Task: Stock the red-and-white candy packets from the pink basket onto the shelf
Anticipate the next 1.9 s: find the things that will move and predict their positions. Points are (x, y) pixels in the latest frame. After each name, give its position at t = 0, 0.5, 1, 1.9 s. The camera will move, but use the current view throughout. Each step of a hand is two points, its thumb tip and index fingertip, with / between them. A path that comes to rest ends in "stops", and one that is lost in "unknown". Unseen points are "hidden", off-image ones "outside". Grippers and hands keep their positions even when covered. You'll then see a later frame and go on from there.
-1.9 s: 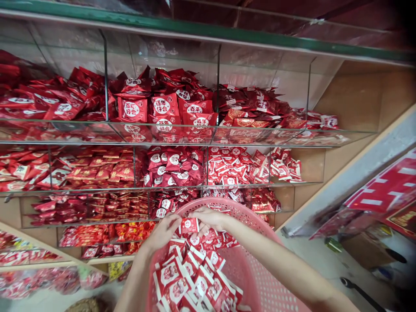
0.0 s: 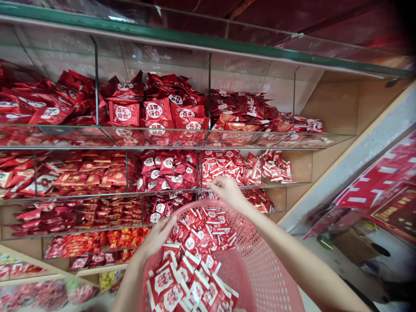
small red-and-white candy packet: (211, 184) (224, 174) (235, 177) hidden
right hand: (208, 184)/(213, 192) (219, 171)/(223, 176) (235, 176)/(236, 180) (226, 202)/(227, 203)

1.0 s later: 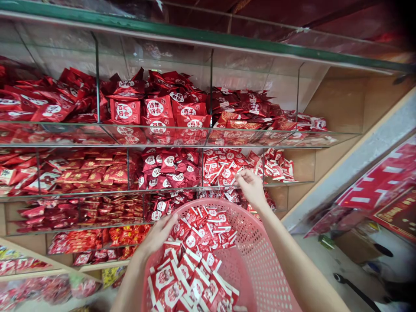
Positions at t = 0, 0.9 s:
right hand: (236, 175)/(237, 179) (227, 201)/(228, 201)

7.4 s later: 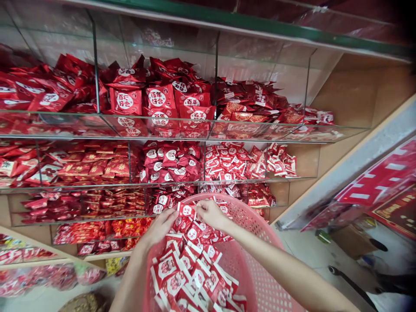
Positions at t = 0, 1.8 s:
right hand: (197, 209)/(199, 218) (219, 240)/(226, 246)

